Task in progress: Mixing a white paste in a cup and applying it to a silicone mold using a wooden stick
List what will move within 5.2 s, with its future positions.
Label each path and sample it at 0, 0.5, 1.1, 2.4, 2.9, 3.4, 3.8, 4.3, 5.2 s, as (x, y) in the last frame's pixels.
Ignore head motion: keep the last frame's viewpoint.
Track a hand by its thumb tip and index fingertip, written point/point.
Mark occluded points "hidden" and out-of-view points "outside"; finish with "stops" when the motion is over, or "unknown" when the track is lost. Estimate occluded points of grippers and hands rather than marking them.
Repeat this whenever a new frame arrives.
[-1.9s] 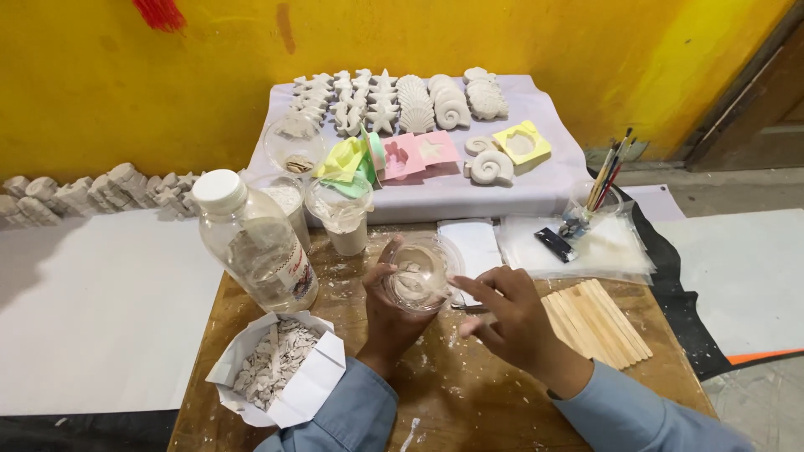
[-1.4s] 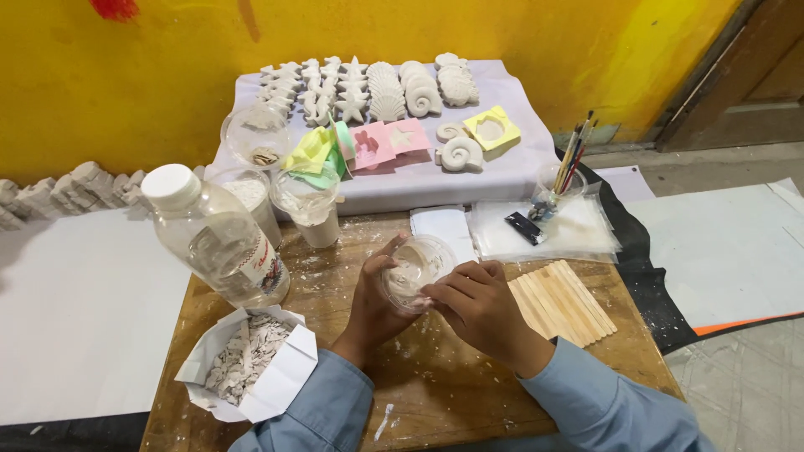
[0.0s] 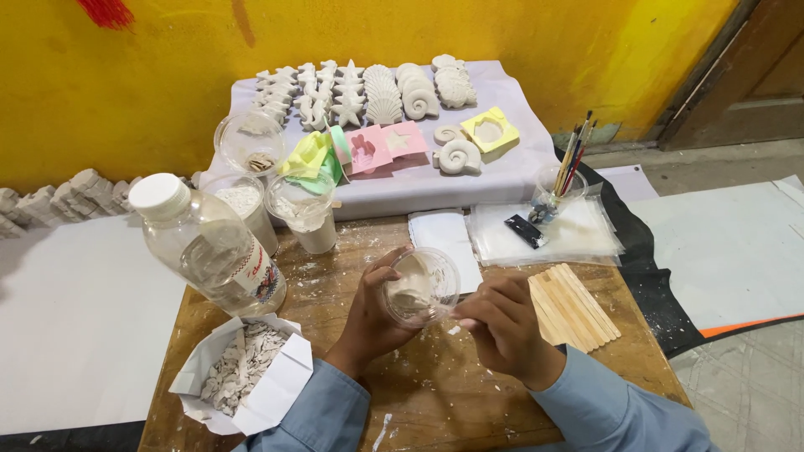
short paste-coated stirrer: (430, 305) (431, 303) (430, 302) (416, 297) (428, 291) (412, 298) (420, 292) (431, 298) (445, 303)
right hand: (465, 322)/(456, 316) (467, 317)/(456, 313) (461, 320)/(454, 316) (431, 305)/(422, 307) (445, 298)/(437, 293) (426, 305)/(421, 311) (429, 301)/(427, 296) (440, 288)/(433, 294) (443, 294)/(440, 295)

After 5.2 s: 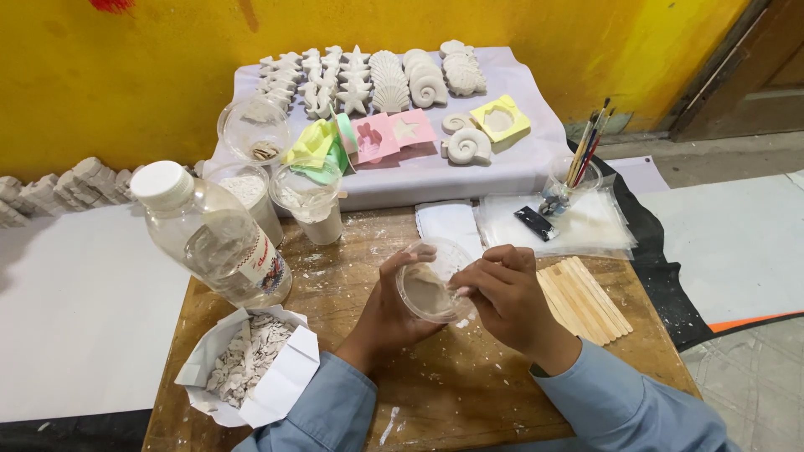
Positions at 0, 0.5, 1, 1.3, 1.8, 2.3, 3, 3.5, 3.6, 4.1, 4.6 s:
clear plastic mixing cup: (436, 281) (407, 262) (398, 253) stops
short paste-coated stirrer: (457, 295) (397, 246) (394, 247) (391, 252) (388, 250) (386, 246) (382, 255) stops
left hand: (456, 321)/(416, 258) (432, 291)/(382, 248) (427, 287)/(373, 239) (420, 285)/(362, 235) (414, 288)/(359, 234) (419, 283)/(363, 232) (425, 286)/(373, 234) stops
right hand: (455, 286)/(452, 287) (396, 244)/(404, 249) (392, 235)/(393, 237) (383, 242)/(382, 241) (386, 246)/(387, 246) (389, 238)/(391, 235) (380, 256)/(377, 249) (385, 254)/(382, 252) (385, 244)/(384, 241) (386, 246)/(382, 246) (384, 251)/(383, 248)

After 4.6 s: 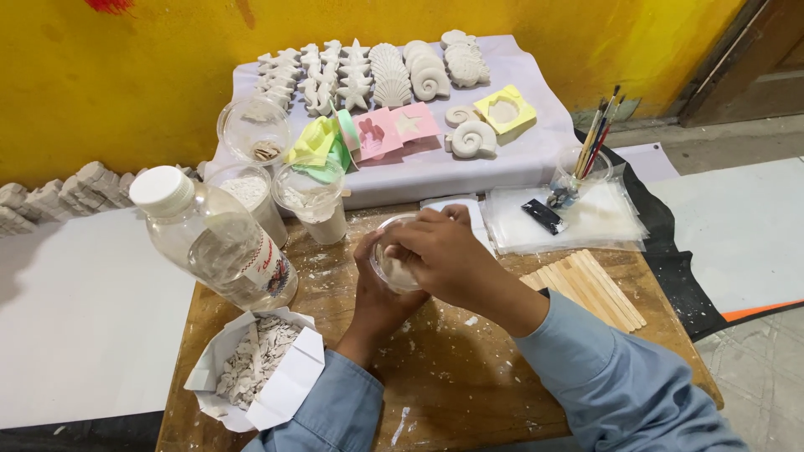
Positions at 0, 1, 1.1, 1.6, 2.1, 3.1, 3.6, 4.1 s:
clear plastic mixing cup: (403, 254) (403, 253) (404, 256) (398, 256) (389, 251) (386, 244) (364, 240) (367, 237)
short paste-coated stirrer: (388, 254) (388, 253) (390, 253) (374, 275) (370, 271) (366, 262) (350, 262) (352, 254)
clear plastic spoon: (304, 195) (304, 195) (304, 195) (304, 195) (301, 193) (325, 178) (362, 159) (389, 186)
left hand: (432, 285)/(379, 235) (434, 281)/(378, 235) (435, 285)/(378, 235) (429, 276)/(362, 238) (420, 270)/(355, 234) (415, 267)/(352, 232) (402, 250)/(313, 231) (402, 254)/(323, 232)
right hand: (389, 251)/(387, 247) (390, 255)/(391, 251) (388, 252)/(384, 240) (336, 202)/(318, 191) (310, 182)/(301, 184) (355, 138)/(351, 156) (400, 116)/(393, 127) (417, 143)/(408, 159)

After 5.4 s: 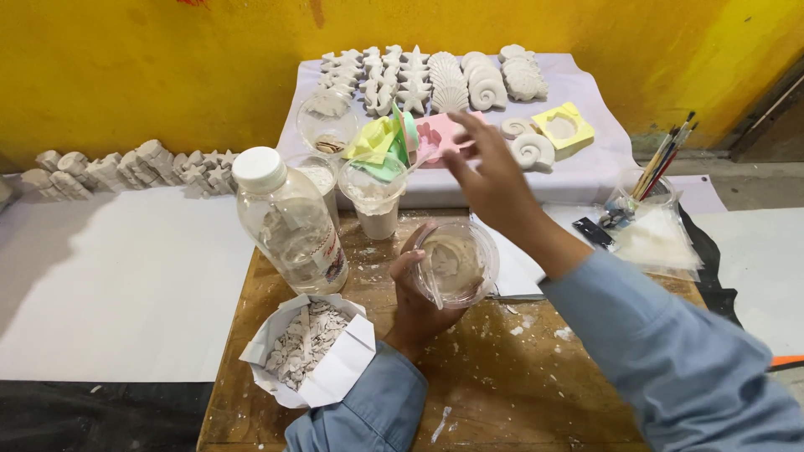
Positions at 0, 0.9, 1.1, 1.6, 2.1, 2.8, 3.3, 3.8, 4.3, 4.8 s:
clear plastic mixing cup: (455, 264) (481, 280) (478, 271) (477, 269) (481, 276) (483, 285) stops
short paste-coated stirrer: (432, 282) (476, 287) (483, 278) (479, 270) (477, 270) (474, 286) (479, 273) (488, 295) (480, 293) (472, 284)
left hand: (483, 282)/(420, 253) (502, 307)/(470, 269) (499, 304)/(461, 253) (497, 297)/(457, 254) (503, 306)/(466, 258) (506, 316)/(471, 277) (507, 315)/(473, 276) (503, 314)/(471, 270) (502, 317)/(469, 273) (505, 320)/(470, 275)
right hand: (445, 153)/(450, 117) (480, 295)/(477, 291) (498, 298)/(492, 294) (488, 298)/(487, 293) (485, 289)/(484, 286) (480, 294)/(482, 293) (485, 289)/(482, 287) (490, 295)/(486, 292) (487, 304)/(488, 303) (485, 296)/(482, 301)

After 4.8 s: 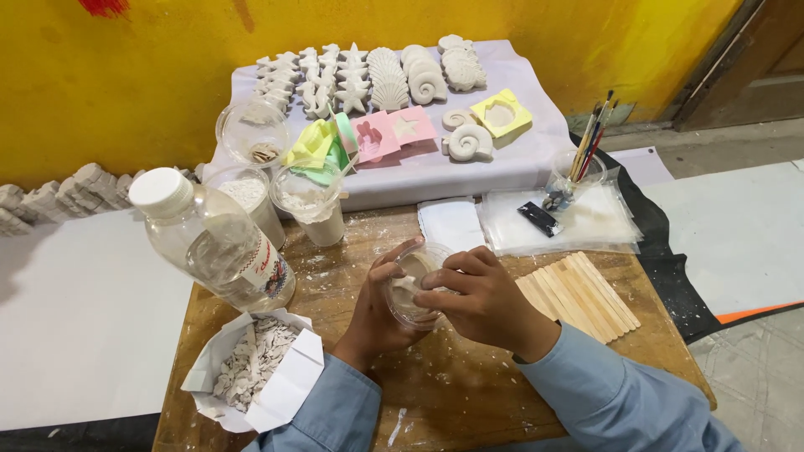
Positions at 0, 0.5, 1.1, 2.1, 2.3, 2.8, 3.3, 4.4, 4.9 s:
short paste-coated stirrer: (410, 286) (417, 291) (409, 285) (418, 301) (410, 287) (407, 287) (413, 279) (425, 300) (416, 288)

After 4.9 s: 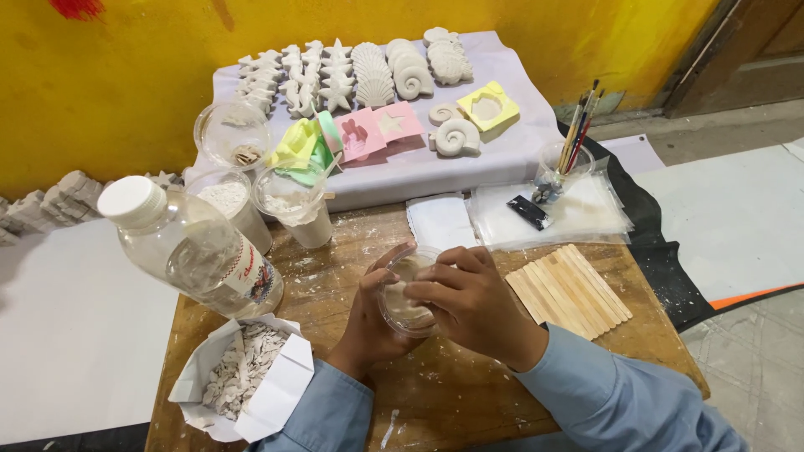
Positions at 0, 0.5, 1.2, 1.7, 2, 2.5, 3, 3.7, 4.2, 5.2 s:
short paste-coated stirrer: (402, 289) (408, 287) (409, 298) (405, 271) (405, 272) (413, 294) (409, 275) (412, 296) (408, 277) (411, 296)

